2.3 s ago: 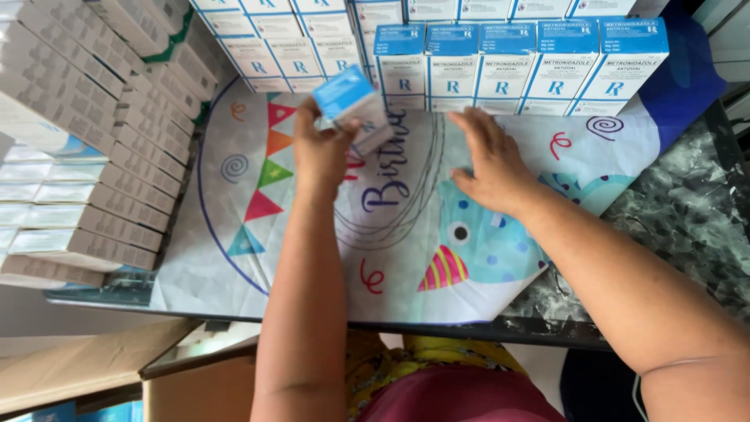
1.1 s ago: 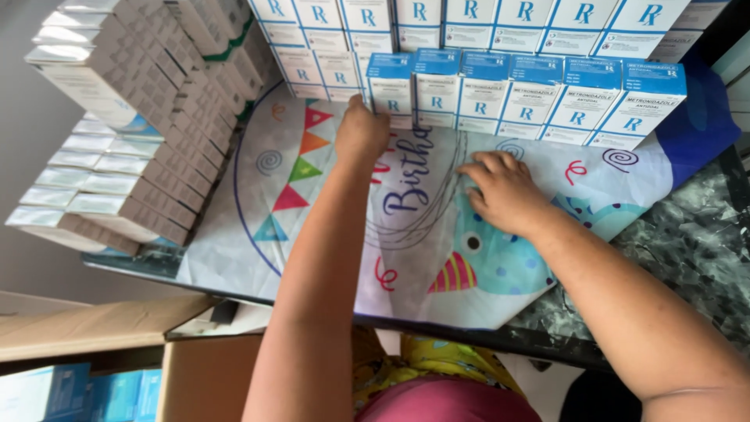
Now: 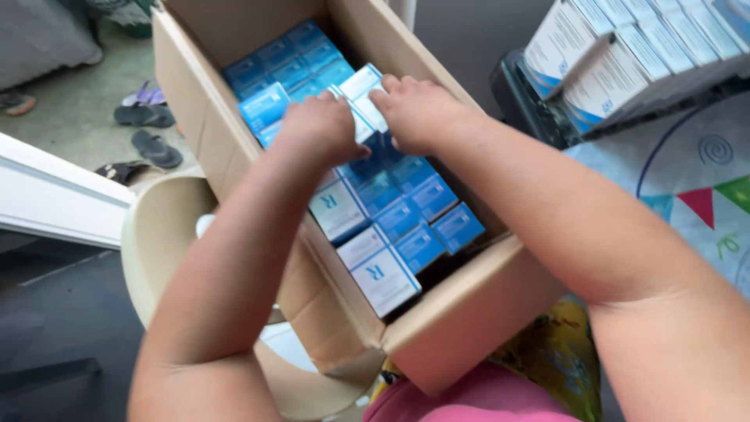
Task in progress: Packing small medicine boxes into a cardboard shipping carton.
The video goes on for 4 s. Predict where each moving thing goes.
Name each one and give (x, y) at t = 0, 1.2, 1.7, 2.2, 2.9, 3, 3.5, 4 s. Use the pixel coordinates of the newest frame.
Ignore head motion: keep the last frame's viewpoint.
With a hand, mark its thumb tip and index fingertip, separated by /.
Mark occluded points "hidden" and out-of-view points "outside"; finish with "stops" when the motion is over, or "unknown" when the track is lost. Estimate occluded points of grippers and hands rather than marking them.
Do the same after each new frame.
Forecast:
blue and white medicine box: (364, 100) outside outside outside outside outside outside outside
left hand: (366, 160)/(339, 110) outside outside outside outside outside outside outside
right hand: (399, 135)/(374, 98) outside outside outside outside outside outside outside

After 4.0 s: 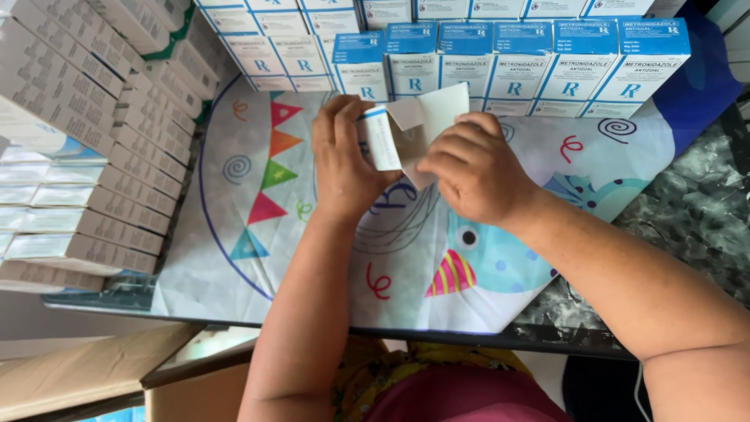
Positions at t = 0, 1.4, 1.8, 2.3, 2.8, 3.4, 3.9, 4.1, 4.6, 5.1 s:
blue and white medicine box: (387, 138) (393, 139) (402, 144) (413, 168) (413, 168) (413, 168) (413, 168) (413, 168) (426, 181) (419, 179)
clear plastic medicine bottle: hidden (437, 115) (441, 111) (464, 111) (435, 129) (434, 132) (434, 137) (442, 124) (441, 114) (432, 126)
left hand: (404, 158)/(364, 104) (410, 157)/(369, 106) (427, 174)/(378, 116) (448, 209)/(393, 108) (448, 186)/(399, 113) (451, 188)/(400, 112) (451, 193)/(401, 114) (441, 200)/(383, 105) (404, 151)/(411, 116) (410, 168)/(403, 120)
right hand: (437, 173)/(425, 171) (474, 103)/(468, 84) (485, 91)/(475, 74) (513, 80)/(496, 64) (457, 140)/(435, 90) (471, 117)/(432, 101) (452, 132)/(429, 102) (461, 118)/(436, 105) (450, 140)/(478, 90) (436, 171)/(478, 108)

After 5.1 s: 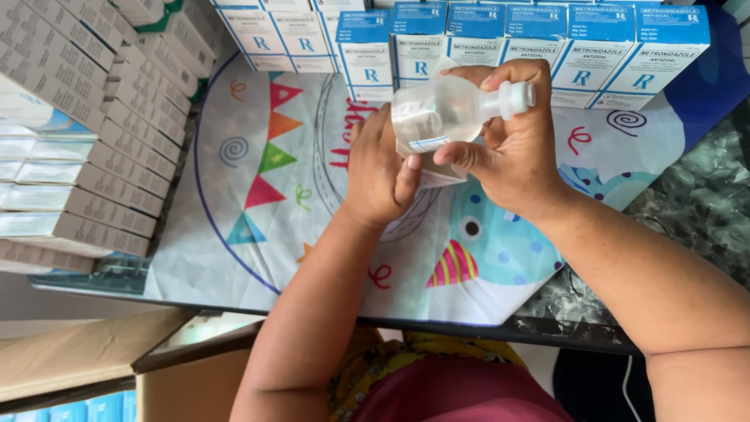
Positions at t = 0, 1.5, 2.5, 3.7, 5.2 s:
blue and white medicine box: (431, 166) (447, 154) (433, 147) (333, 62) (316, 88)
left hand: (418, 156)/(412, 106) (430, 143)/(427, 116) (441, 152)/(385, 114) (355, 103)/(304, 70) (158, 244)/(93, 173)
right hand: (448, 160)/(493, 95) (487, 82)/(503, 33) (439, 134)/(421, 103) (348, 69)/(331, 29) (172, 224)/(55, 200)

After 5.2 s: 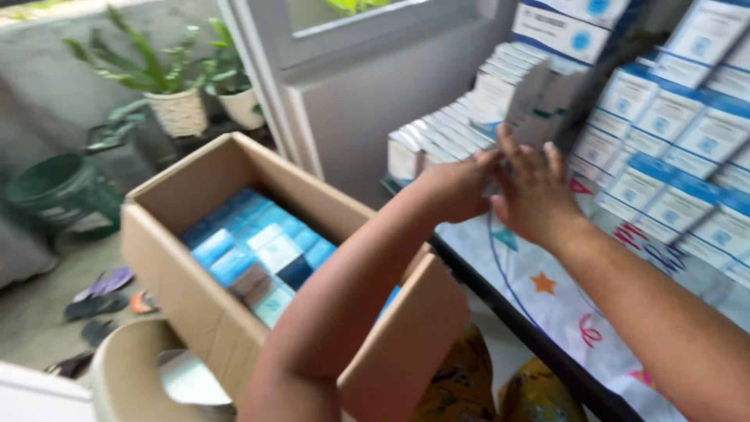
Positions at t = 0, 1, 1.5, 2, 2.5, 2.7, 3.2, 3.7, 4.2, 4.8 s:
blue and white medicine box: (275, 249) (261, 255) (280, 254) (383, 256) (680, 284) (740, 312) (747, 314) (726, 302) (728, 310) (722, 308)
left hand: (486, 205)/(501, 153) (274, 282)/(263, 257) (272, 283)/(265, 270) (377, 286)/(372, 214) (635, 306)/(666, 249) (691, 323)/(733, 271) (723, 317)/(730, 263) (688, 333)/(724, 278) (698, 335)/(744, 282) (698, 344)/(734, 275)
right hand: (495, 202)/(481, 152) (284, 298)/(257, 260) (297, 277)/(274, 275) (396, 281)/(370, 252) (726, 304)/(737, 264) outside (733, 350)/outside outside (731, 332)/outside outside

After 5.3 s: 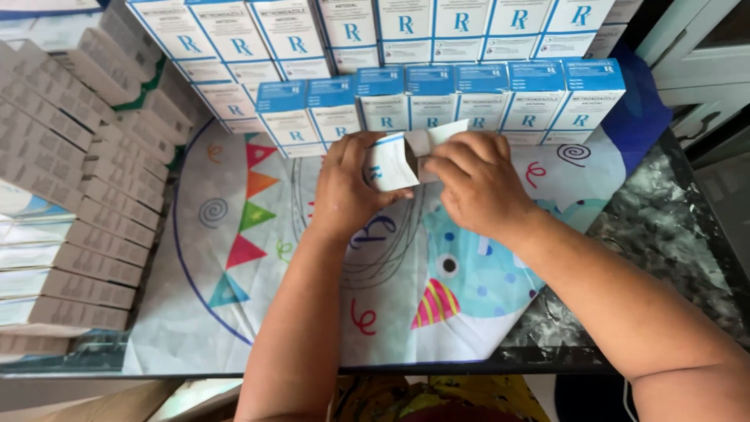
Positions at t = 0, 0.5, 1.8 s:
blue and white medicine box: (391, 163) (396, 165) (406, 174)
left hand: (411, 197)/(379, 134) (409, 196)/(383, 135) (415, 199)/(398, 143)
right hand: (449, 179)/(432, 158) (432, 184)/(437, 178) (433, 189)/(434, 158)

